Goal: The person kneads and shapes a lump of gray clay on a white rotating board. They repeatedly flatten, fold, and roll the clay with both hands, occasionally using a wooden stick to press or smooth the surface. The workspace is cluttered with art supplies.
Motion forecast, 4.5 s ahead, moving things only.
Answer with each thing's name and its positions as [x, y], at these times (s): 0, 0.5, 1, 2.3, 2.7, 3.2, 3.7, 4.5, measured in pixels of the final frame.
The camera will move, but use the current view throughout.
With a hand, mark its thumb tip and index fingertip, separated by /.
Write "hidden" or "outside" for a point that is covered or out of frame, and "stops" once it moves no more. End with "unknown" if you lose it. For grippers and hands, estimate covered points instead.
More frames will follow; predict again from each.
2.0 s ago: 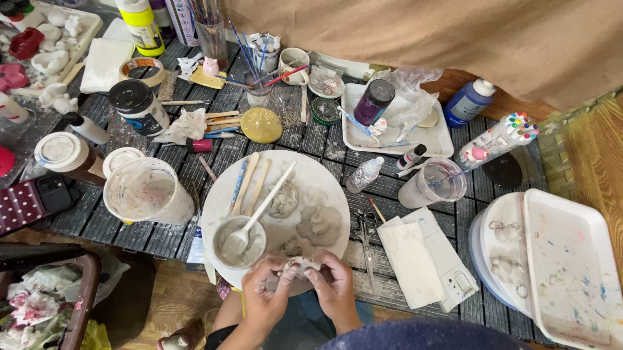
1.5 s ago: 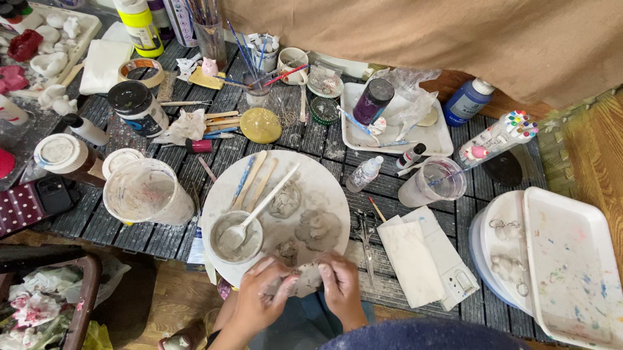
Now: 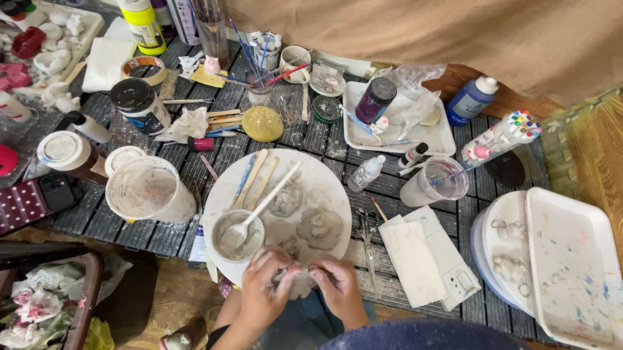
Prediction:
flattened gray clay piece: [301, 279] [305, 270] [316, 269] [318, 275] [315, 270] [318, 271] [318, 277] [310, 246]
left hand: [300, 270]/[293, 266] [299, 264]/[293, 252] [313, 272]/[310, 260] [314, 282]/[315, 266] [305, 268]/[303, 260] [311, 283]/[306, 262] [309, 279]/[298, 257] [303, 273]/[300, 257]
right hand: [311, 270]/[309, 267] [310, 272]/[310, 265] [310, 275]/[310, 261] [317, 280]/[322, 263] [318, 279]/[321, 266] [319, 278]/[320, 266] [331, 271]/[330, 264] [315, 251]/[322, 237]

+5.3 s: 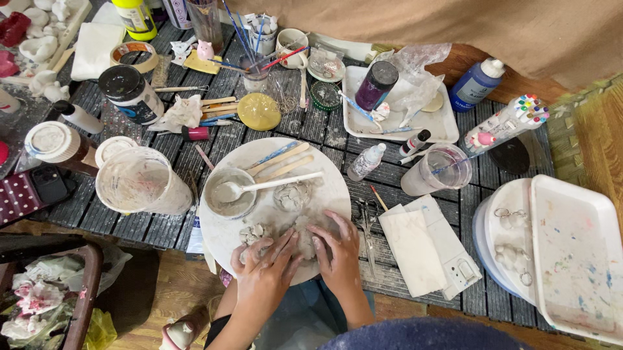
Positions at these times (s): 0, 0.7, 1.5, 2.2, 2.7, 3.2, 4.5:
flattened gray clay piece: [308, 236] [300, 244] [296, 245] [304, 245] stops
left hand: [298, 259]/[293, 235] [292, 261]/[290, 249] [293, 261]/[285, 247] [293, 264]/[288, 245] [295, 264]/[293, 257] [298, 266]/[291, 262] [293, 272]/[290, 262]
right hand: [315, 239]/[311, 228] [314, 234]/[306, 224] [299, 226]/[298, 222] [324, 250]/[318, 235] [321, 262]/[322, 243] [334, 262]/[327, 249] [311, 284]/[314, 267]

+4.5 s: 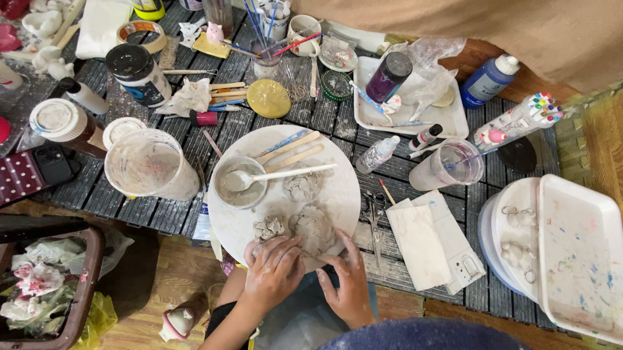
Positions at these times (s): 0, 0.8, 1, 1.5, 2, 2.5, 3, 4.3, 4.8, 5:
left hand: [299, 258]/[297, 248] [275, 250]/[266, 223] [277, 249]/[268, 225] [277, 249]/[269, 225] [275, 246]/[261, 225] [316, 286]/[311, 265] [315, 280]/[313, 268] [301, 267]/[300, 256] stops
right hand: [317, 270]/[321, 254] [322, 251]/[322, 239] [295, 245]/[297, 223] [285, 236]/[284, 226] [346, 238]/[345, 230] [332, 274]/[330, 269] [321, 274]/[321, 271] [334, 252]/[326, 243] [318, 238]/[323, 230] [316, 248]/[322, 234]

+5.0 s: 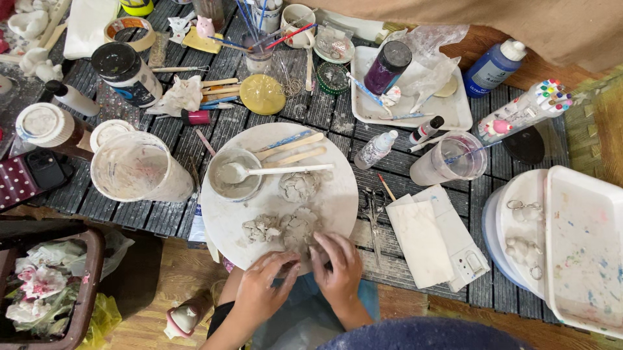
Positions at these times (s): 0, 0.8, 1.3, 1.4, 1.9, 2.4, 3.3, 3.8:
left hand: [297, 270]/[295, 256] [258, 251]/[249, 238] [271, 245]/[261, 219] [271, 245]/[260, 220] [277, 250]/[265, 228] [303, 286]/[300, 273] [296, 266]/[294, 259] [299, 266]/[297, 252]
right hand: [312, 249]/[318, 235] [308, 268]/[315, 240] [285, 243]/[288, 219] [278, 239]/[275, 221] [301, 244]/[300, 237] [312, 277]/[313, 274] [312, 263]/[317, 258] [309, 258]/[313, 248]

